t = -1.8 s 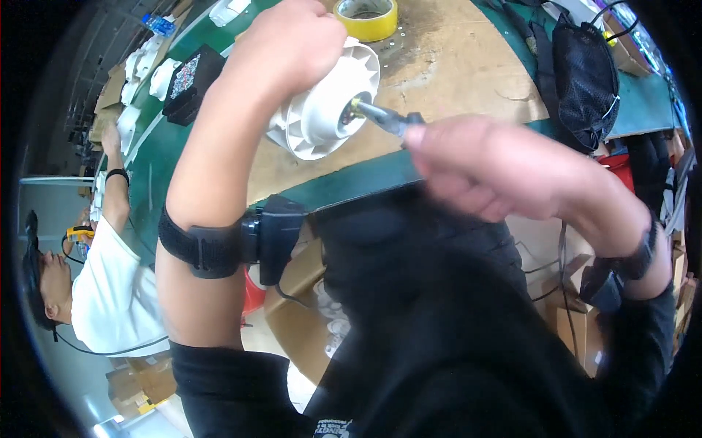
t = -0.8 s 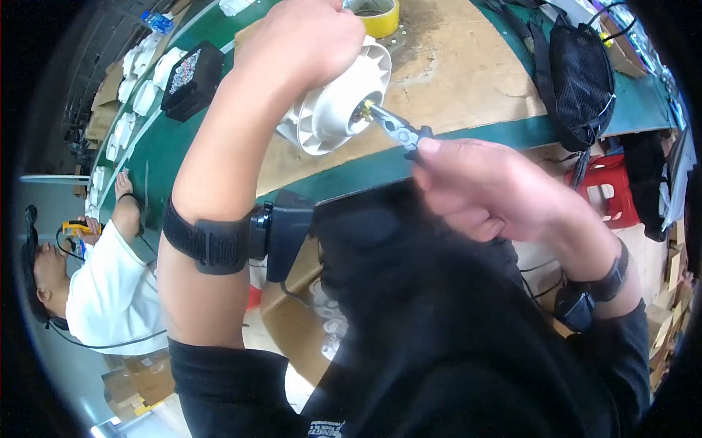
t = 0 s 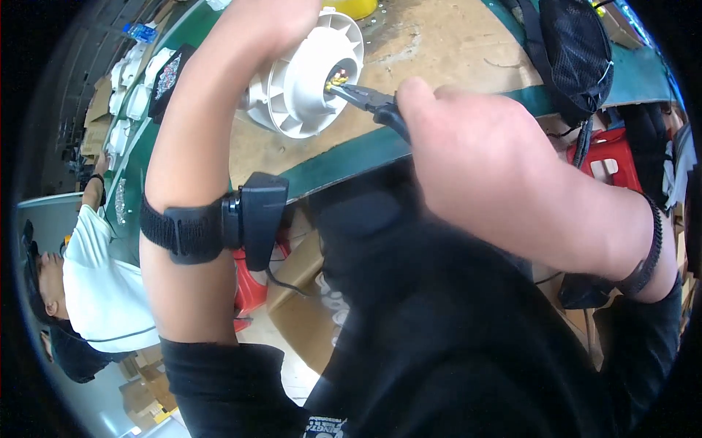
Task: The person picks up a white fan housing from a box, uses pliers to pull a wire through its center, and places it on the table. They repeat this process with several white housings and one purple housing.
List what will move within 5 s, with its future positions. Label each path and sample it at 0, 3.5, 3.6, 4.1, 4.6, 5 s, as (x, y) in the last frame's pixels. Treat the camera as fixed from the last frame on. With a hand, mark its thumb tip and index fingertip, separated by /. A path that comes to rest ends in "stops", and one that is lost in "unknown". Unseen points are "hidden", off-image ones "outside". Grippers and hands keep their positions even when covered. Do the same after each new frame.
black-handled pliers: (382, 107) (461, 115) (452, 136) (453, 138) (432, 152) (405, 159)
white fan housing: (305, 79) (358, 78) (365, 87) (349, 83) (310, 79) (301, 88)
small copper motor coil with wire: (336, 83) (390, 93) (392, 102) (382, 98) (336, 102) (336, 102)
left hand: outside/(295, 10) outside/(356, 6) outside/(356, 9) outside outside/(320, 3) outside/(311, 8)
right hand: (421, 143)/(430, 135) (499, 176)/(484, 169) (486, 188)/(475, 172) (480, 198)/(476, 186) (448, 219)/(430, 213) (425, 231)/(418, 229)

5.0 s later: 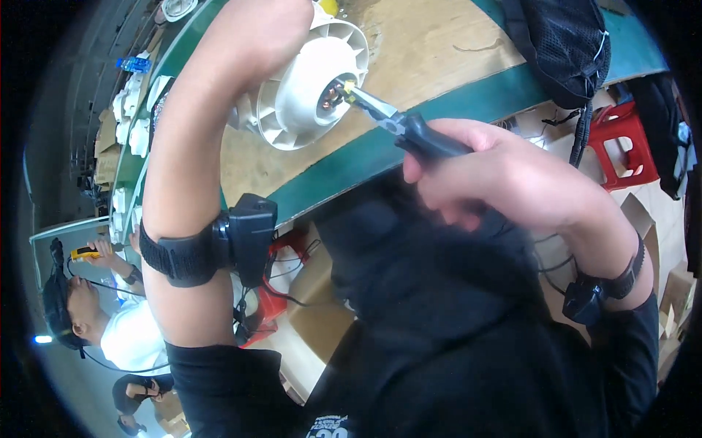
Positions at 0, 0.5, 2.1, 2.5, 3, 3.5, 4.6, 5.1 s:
black-handled pliers: (406, 127) (392, 120) (493, 151) (552, 144) (460, 50) outside outside outside
white fan housing: (305, 85) (305, 88) (312, 87) (304, 83) (278, 50) (278, 50) outside outside
small copper motor coil with wire: (335, 96) (333, 98) (424, 99) (486, 71) (372, 27) (298, 50) hidden outside
left hand: outside/(301, 15) outside/(299, 12) outside/(303, 17) (292, 7)/(278, 28) (302, 40)/outside (276, 53)/(286, 10) (224, 15)/(226, 23) (195, 94)/(200, 89)
right hand: (433, 184)/(428, 189) (416, 178)/(436, 187) (508, 221)/(503, 201) (558, 216)/(555, 194) (493, 92)/(485, 78) (464, 48)/(439, 39) (462, 17)/(460, 11) (461, 22)/(455, 10)

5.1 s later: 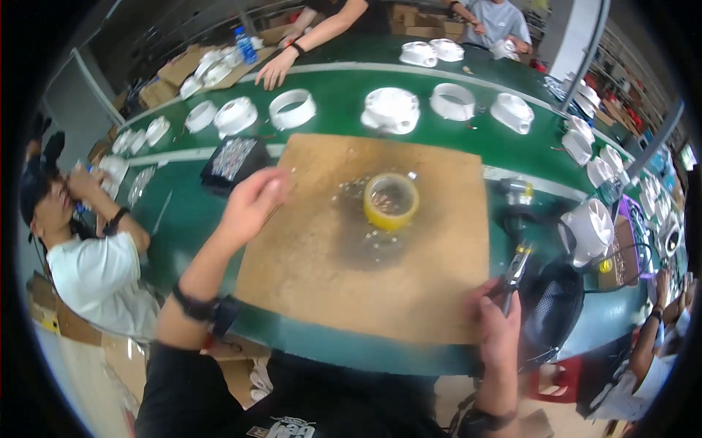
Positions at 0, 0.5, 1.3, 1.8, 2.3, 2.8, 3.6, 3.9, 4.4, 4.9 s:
black-handled pliers: (513, 276) (490, 265) (503, 291) (461, 337) (438, 343) (407, 356) (357, 372) (347, 362) (332, 363) (327, 357)
white fan housing: hidden hidden hidden hidden (271, 434) (234, 394) (324, 279) (321, 283) (308, 301) (304, 285)
left hand: (274, 185)/(279, 178) (232, 392)/(244, 397) (288, 432)/(279, 423) (276, 437)/(275, 431) outside/(267, 436) (219, 404)/(221, 391) (310, 241)/(319, 230) (299, 247)/(310, 234) (285, 289)/(292, 269) (291, 239)/(302, 250)
right hand: (482, 299)/(487, 285) (464, 295)/(472, 275) (489, 310)/(496, 287) (443, 342)/(450, 324) (428, 360)/(435, 340) (434, 372)/(394, 356) (396, 381)/(330, 394) (383, 374)/(320, 385) (367, 383)/(313, 389) (353, 377)/(322, 379)

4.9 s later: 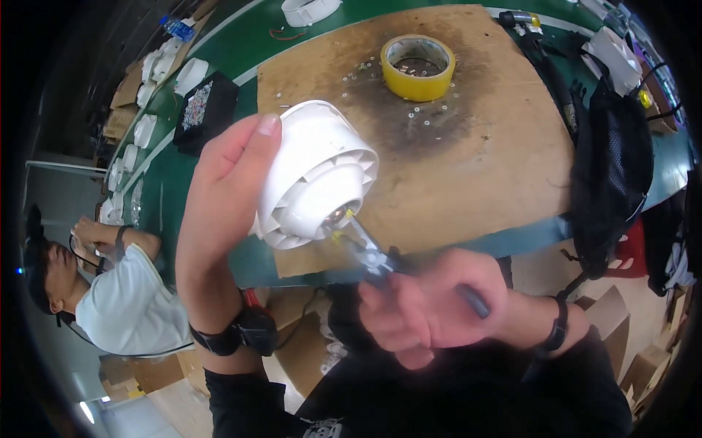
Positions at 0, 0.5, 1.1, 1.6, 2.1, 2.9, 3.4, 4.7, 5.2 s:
black-handled pliers: (377, 264) (369, 257) (358, 262) (375, 237) (401, 216) (390, 205) (414, 212) (399, 237) (357, 216)
white fan housing: (316, 175) (314, 171) (312, 183) (324, 166) (329, 155) (317, 153) (340, 151) (321, 163) (291, 160)
left hand: (273, 118)/(298, 134) (275, 110)/(299, 125) (269, 134)/(274, 167) (303, 121)/(295, 159) (294, 107)/(298, 139) (280, 98)/(290, 134) (309, 88)/(306, 126) (278, 114)/(277, 151) (255, 125)/(268, 127)
right hand: (423, 282)/(381, 301) (399, 270)/(369, 296) (377, 283)/(359, 309) (383, 268)/(386, 285) (416, 271)/(438, 219) (420, 228)/(401, 240) (436, 254)/(439, 234) (412, 260)/(385, 265) (385, 203)/(334, 260)

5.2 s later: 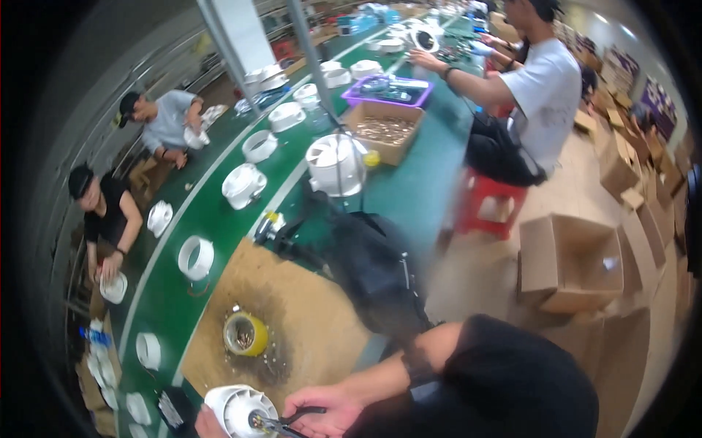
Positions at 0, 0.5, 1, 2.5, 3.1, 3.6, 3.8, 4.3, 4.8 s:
black-handled pliers: (280, 426) (288, 429) (287, 423) (281, 426) (280, 427) (293, 425) (304, 425) (294, 423) (303, 409)
white fan housing: (241, 413) (245, 417) (252, 415) (247, 411) (249, 411) (252, 414) (253, 417) (233, 410) (238, 399)
left hand: (210, 408)/(216, 403) (205, 408)/(223, 413) (213, 410)/(232, 418) (207, 400)/(227, 405) (209, 400)/(230, 409) (218, 408)/(232, 420) (219, 411)/(233, 424) (202, 423)/(220, 427) (207, 415)/(221, 419)
right hand: (284, 414)/outside (300, 417)/outside (301, 411)/outside (293, 404)/outside (299, 410)/outside (306, 429)/outside outside/(319, 436) (314, 427)/(309, 436) (327, 422)/(318, 412)

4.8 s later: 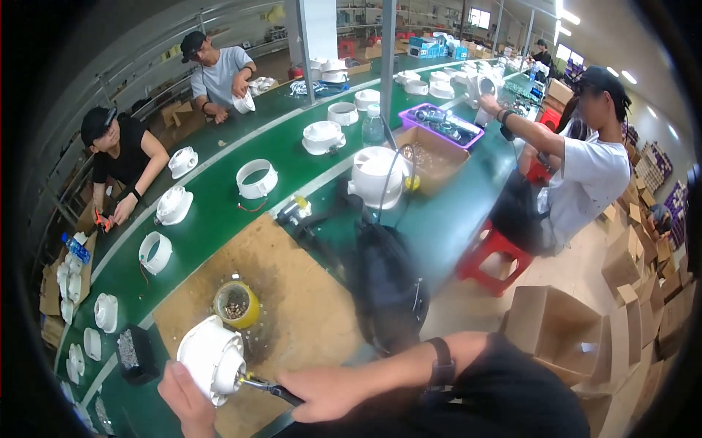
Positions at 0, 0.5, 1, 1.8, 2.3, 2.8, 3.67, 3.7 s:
black-handled pliers: (275, 390) (269, 385) (281, 332) (490, 245) (488, 249) (315, 315) hidden hidden
white fan housing: (212, 360) (204, 358) (244, 374) (470, 216) (463, 215) stops
left hand: (175, 366)/(186, 374) (157, 367)/(166, 366) (193, 364)/(214, 350) (213, 355)/(225, 354) (186, 395)/(190, 394) outside outside outside
right hand: (296, 410)/(288, 398) (291, 402)/(279, 404) (275, 352)/(281, 353) (493, 230)/(487, 233) (495, 229)/(492, 231) (315, 341)/(311, 328) (299, 319)/(298, 305) (302, 321)/(302, 307)

